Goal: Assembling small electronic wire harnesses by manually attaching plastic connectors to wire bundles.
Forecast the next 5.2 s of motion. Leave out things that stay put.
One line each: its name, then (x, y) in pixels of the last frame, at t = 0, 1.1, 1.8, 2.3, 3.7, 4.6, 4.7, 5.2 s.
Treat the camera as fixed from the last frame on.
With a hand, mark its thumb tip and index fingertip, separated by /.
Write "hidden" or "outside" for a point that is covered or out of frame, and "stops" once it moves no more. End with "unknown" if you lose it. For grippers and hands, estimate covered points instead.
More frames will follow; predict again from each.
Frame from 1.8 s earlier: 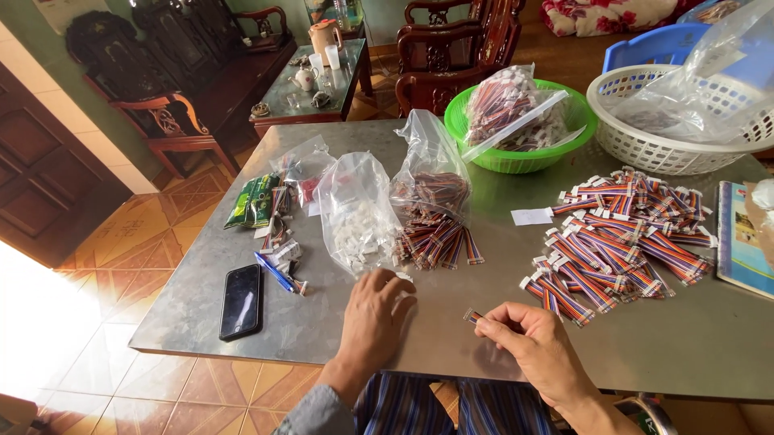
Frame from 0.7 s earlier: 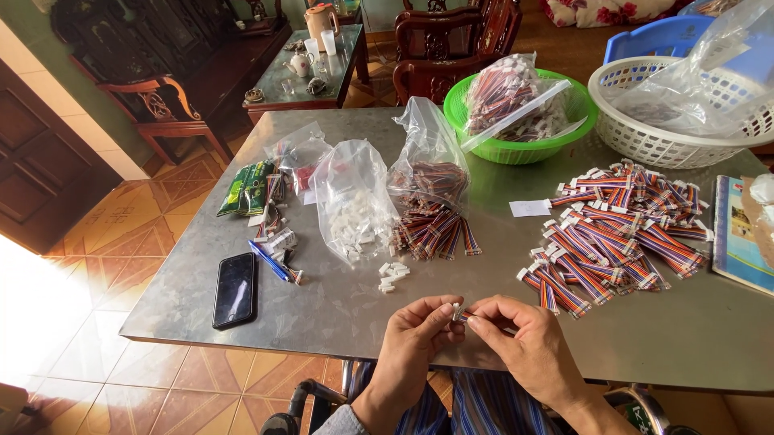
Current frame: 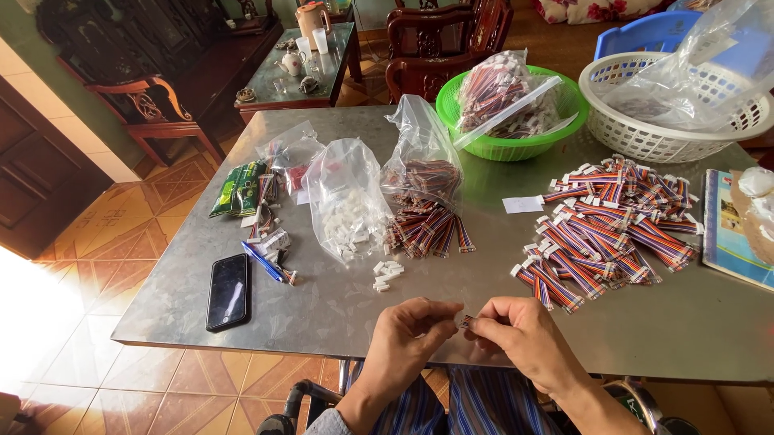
striped ribbon wire bundle: (479, 324) (476, 325) (469, 322) (472, 315) (533, 288) stops
striped ribbon wire bundle: hidden hidden hidden hidden (471, 281) (458, 349) (458, 351) (467, 360)
small white plastic connector: (461, 320) (455, 321) (458, 316) hidden hidden (518, 267) stops
left hand: (455, 324)/(463, 308) (450, 321)/(460, 313) (456, 317)/(459, 326) (456, 305)/(458, 322) (471, 307)/(452, 294) (459, 326)/(449, 326) (458, 323)/(450, 331) (462, 330)/(453, 334)
right hand: (472, 325)/(474, 339) (461, 330)/(463, 343) (460, 321)/(459, 335) (460, 318)/(466, 336) (467, 304)/(465, 307) (445, 330)/(454, 354) (445, 335)/(442, 348) (451, 339)/(467, 359)

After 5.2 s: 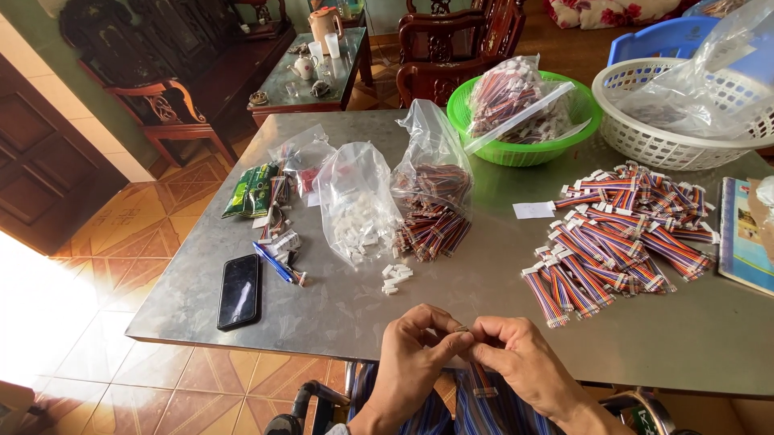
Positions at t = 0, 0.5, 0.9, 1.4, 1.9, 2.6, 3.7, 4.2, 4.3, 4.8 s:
striped ribbon wire bundle: (476, 365) (470, 336) (489, 315) (490, 316) (489, 320) (490, 324) stops
small white plastic connector: hidden hidden hidden hidden (452, 308) (466, 315) (468, 326) stops
left hand: (472, 334)/(462, 338) (464, 328)/(457, 323) (398, 291)/(399, 291) (403, 293)/(401, 296) (458, 313)/(453, 304) (462, 313)/(470, 304) (462, 324)/(471, 318) (463, 324)/(473, 317) (460, 324)/(472, 317) (462, 318)/(472, 310)
right hand: (460, 343)/(476, 364) (465, 329)/(458, 336) (484, 315)/(482, 329) (485, 315)/(485, 331) (479, 318)/(477, 333) (480, 322)/(483, 339) (477, 330)/(478, 346) (476, 332)/(485, 348) (475, 336)/(483, 350) (476, 331)/(477, 345)

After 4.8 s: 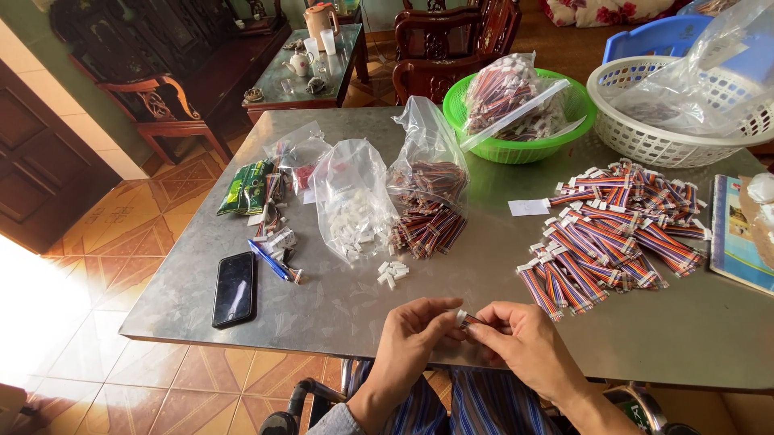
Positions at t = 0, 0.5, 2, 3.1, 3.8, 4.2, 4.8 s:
striped ribbon wire bundle: (481, 324) (476, 322) (527, 278) (528, 291) stops
small white plastic connector: (461, 318) (464, 316) (506, 266) stops
left hand: (455, 314)/(465, 306) (462, 317)/(464, 327) (419, 200)/(422, 214) (466, 347)/(455, 294) (463, 344)/(453, 296) (464, 335)/(450, 283) (463, 355)/(457, 300)
right hand: (469, 326)/(470, 340) (466, 322)/(465, 333) (517, 286)/(523, 270) (459, 316)/(463, 326) (461, 319)/(460, 332) (458, 329)/(460, 330) (465, 324)/(471, 331)

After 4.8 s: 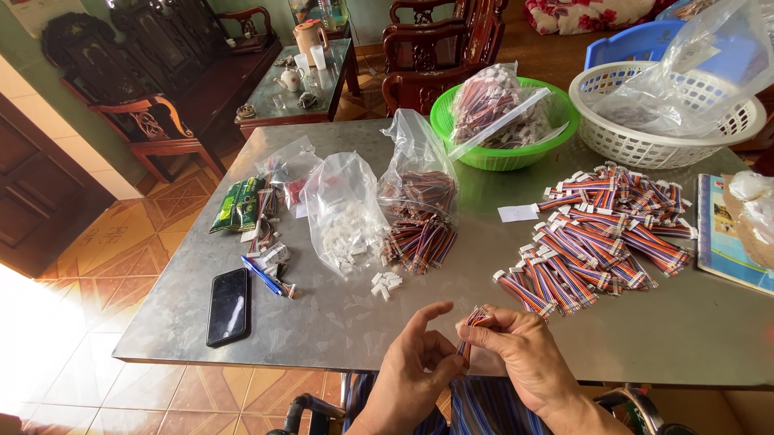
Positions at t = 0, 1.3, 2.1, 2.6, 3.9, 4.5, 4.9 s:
striped ribbon wire bundle: (468, 335) (465, 351) (468, 353) (470, 365) (455, 335) (475, 324) (481, 321)
left hand: (459, 362)/(452, 307) (455, 326)/(456, 336) (466, 327)/(461, 330) (475, 338)/(463, 340) (450, 324)/(443, 343) (398, 286)/(392, 285) (423, 299)/(429, 289)
right hand: (461, 331)/(468, 338) (456, 336)/(474, 353) (458, 338)/(466, 353) (455, 349)/(458, 359) (452, 336)/(450, 350) (470, 323)/(477, 343) (475, 318)/(483, 337)

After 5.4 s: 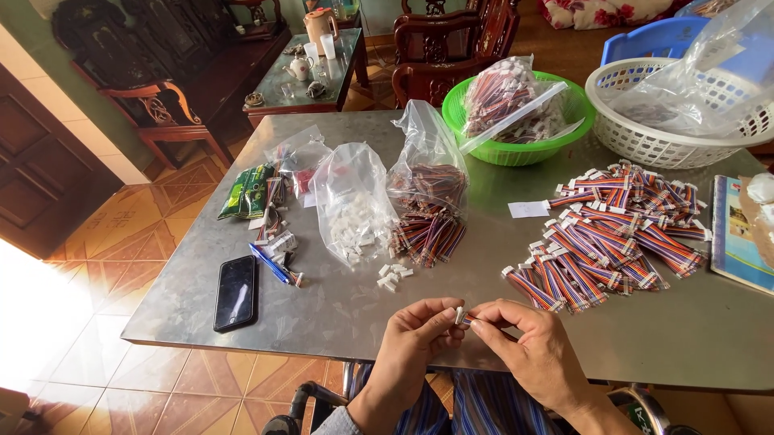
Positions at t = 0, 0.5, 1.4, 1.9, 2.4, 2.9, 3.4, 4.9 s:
striped ribbon wire bundle: (483, 321) (483, 328) (484, 332) (487, 332) (480, 331) (477, 330) (475, 324) (542, 300)
small white plastic connector: (460, 315) (463, 323) (462, 328) (465, 328) (461, 325) (466, 325) hidden (515, 283)
left hand: (455, 311)/(463, 305) (459, 319)/(467, 313) (458, 329)/(466, 321) (458, 329)/(469, 319) (457, 318)/(460, 331) (462, 323)/(464, 335) (463, 315)/(463, 331) (465, 340)/(453, 304)
right hand: (475, 325)/(471, 334) (476, 327)/(491, 351) (473, 331)/(474, 346) (475, 337)/(480, 352) (465, 335)/(469, 348) (468, 330)/(468, 346) (465, 326)/(469, 345) (464, 321)/(461, 330)

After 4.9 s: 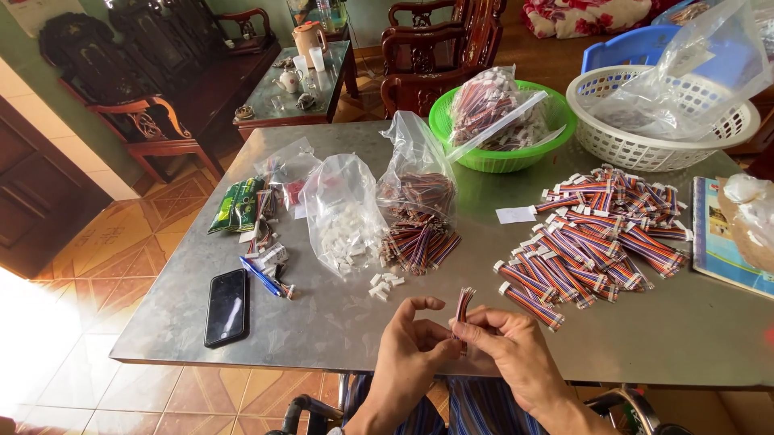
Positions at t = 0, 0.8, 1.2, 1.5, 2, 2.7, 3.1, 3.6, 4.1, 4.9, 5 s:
striped ribbon wire bundle: (462, 318) (464, 369) (457, 335) (477, 314) (477, 316) (471, 325) (472, 327) (477, 337) (475, 335) (472, 329) (469, 331)
small white plastic connector: hidden hidden hidden hidden hidden (447, 318) (451, 322) (457, 332) (456, 332) (453, 326) (453, 327)
left hand: (456, 346)/(443, 311) (460, 339)/(454, 340) (449, 320)/(445, 334) (404, 286)/(401, 271) (407, 271)/(402, 273) (441, 313)/(450, 307) (447, 318)/(457, 309) (453, 334)/(461, 319) (452, 333)/(461, 323) (448, 321)/(457, 329) (448, 319)/(455, 332)
right hand: (455, 327)/(452, 336) (449, 351)/(459, 367) (451, 333)/(440, 336) (475, 316)/(474, 327) (472, 317)/(477, 334) (463, 328)/(458, 337) (464, 330)/(463, 343) (469, 337)/(472, 351) (467, 333)/(468, 352) (461, 333)/(464, 347) (458, 334)/(465, 350)

